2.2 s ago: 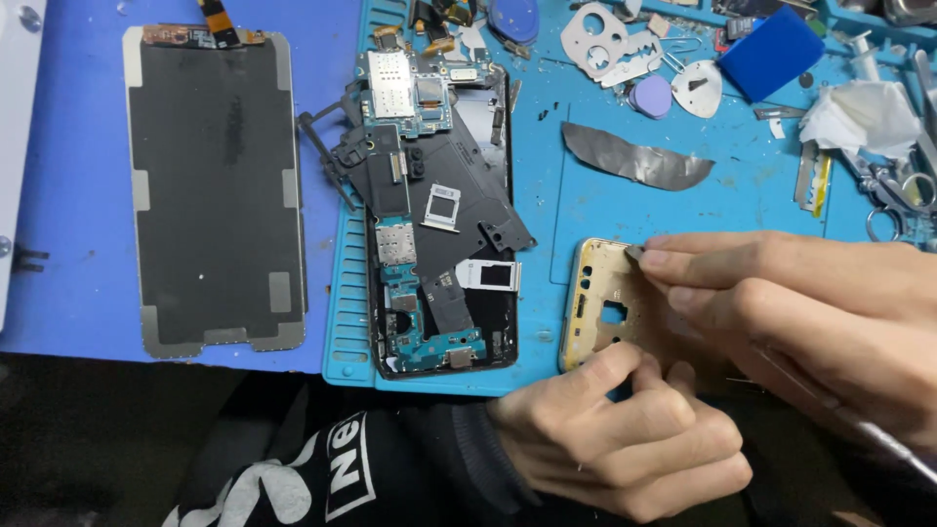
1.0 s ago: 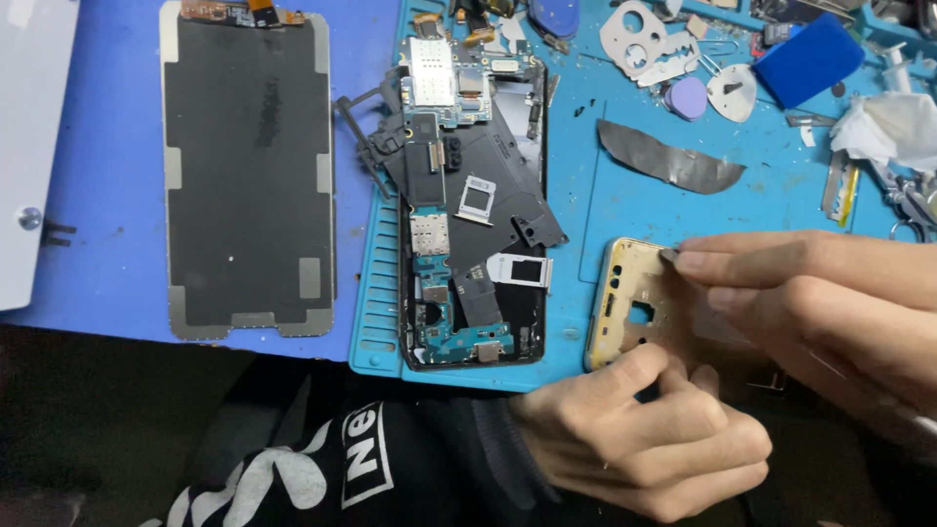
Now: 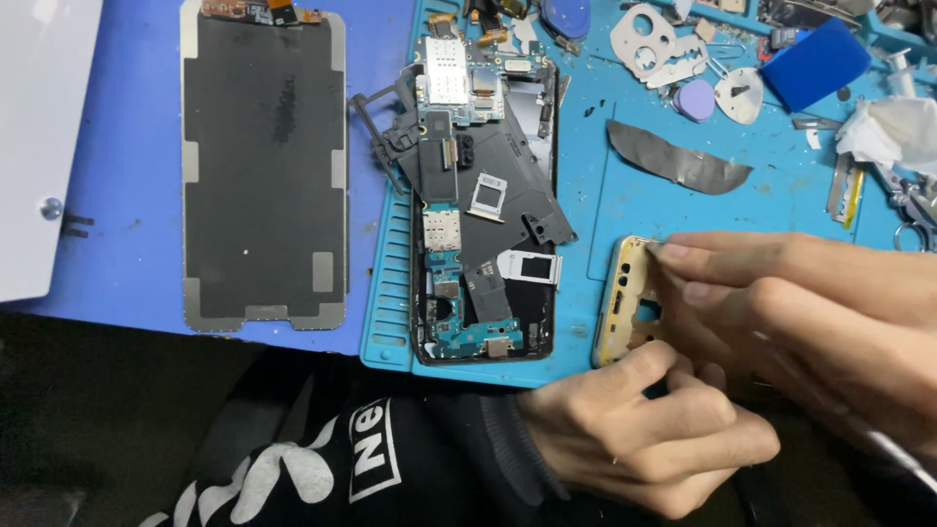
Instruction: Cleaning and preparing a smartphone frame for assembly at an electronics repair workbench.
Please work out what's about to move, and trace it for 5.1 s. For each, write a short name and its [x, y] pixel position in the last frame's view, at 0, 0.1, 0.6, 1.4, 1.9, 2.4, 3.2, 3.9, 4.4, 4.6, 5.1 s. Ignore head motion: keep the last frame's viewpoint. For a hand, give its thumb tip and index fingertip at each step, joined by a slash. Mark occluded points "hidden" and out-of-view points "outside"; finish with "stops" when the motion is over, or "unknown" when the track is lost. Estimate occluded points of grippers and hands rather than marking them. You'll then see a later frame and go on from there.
thin metal scraper tool: [811, 381] [811, 382] [830, 382] [821, 380] [842, 385] [861, 383] [865, 385] [868, 387] [817, 390] [840, 388] [814, 393]
left hand: [727, 378]/[720, 408] [728, 383]/[727, 410] [725, 386]/[712, 419] [722, 382]/[712, 410] [729, 384]/[715, 415] [725, 374]/[707, 414] stops
right hand: [708, 349]/[690, 316] [717, 349]/[711, 323] [734, 357]/[721, 332] [717, 351]/[705, 317] [736, 351]/[722, 321] [749, 348]/[757, 342] [804, 350]/[824, 326] [734, 352]/[735, 328] [699, 342]/[694, 313] [728, 350]/[728, 335] [683, 354]/[679, 323]

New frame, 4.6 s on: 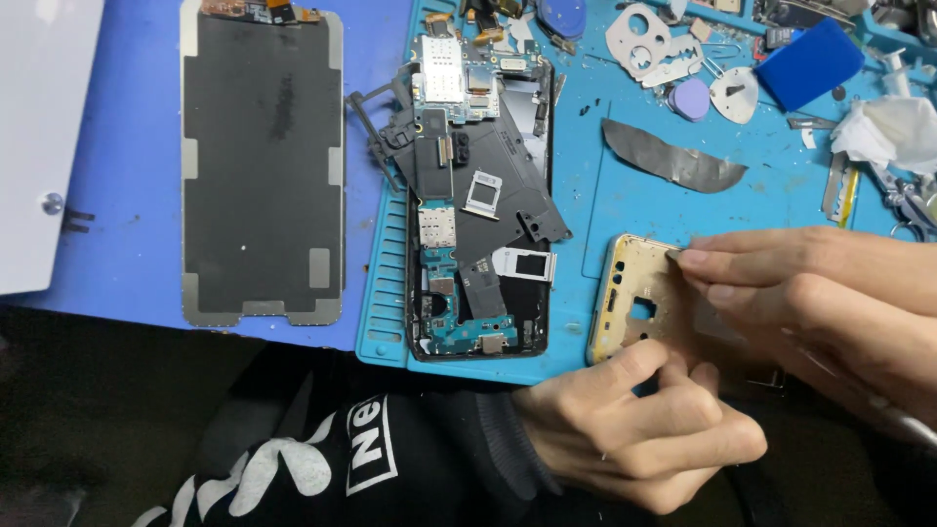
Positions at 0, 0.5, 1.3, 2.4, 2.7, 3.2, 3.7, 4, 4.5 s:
thin metal scraper tool: [834, 372] [808, 377] [854, 388] outside outside outside outside stops
left hand: [720, 373]/[704, 403] [717, 377]/[705, 408] [723, 373]/[719, 402] [731, 378]/[727, 397] [733, 388]/[736, 401] [777, 419]/[831, 446] [806, 499]/[840, 506] [797, 492]/[855, 513] [788, 482]/[800, 488]
right hand: [724, 339]/[724, 324] [679, 343]/[674, 312] [716, 368]/[726, 322] [876, 370]/[869, 356] [897, 382]/[891, 370] outside outside outside outside

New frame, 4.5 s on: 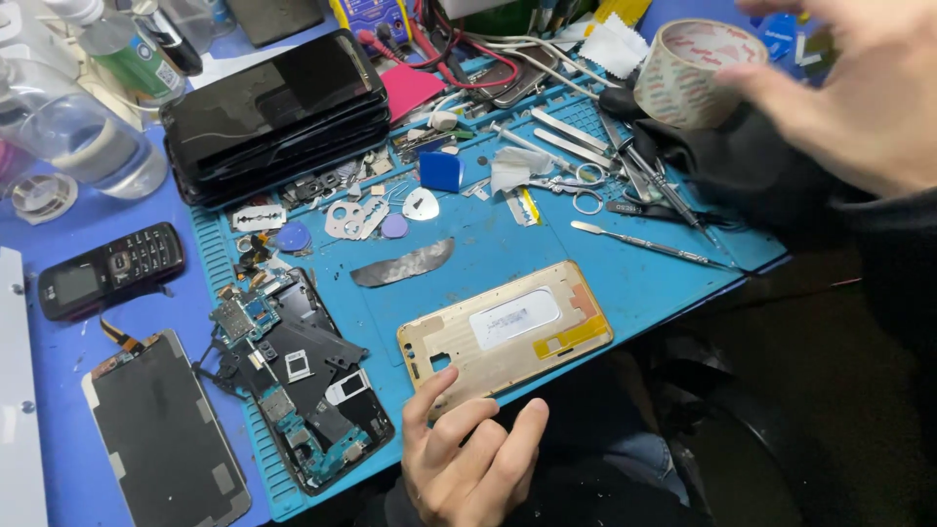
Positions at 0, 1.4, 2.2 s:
right hand: [732, 65]/[755, 4] [653, 214]/[633, 189] [655, 204]/[644, 187]

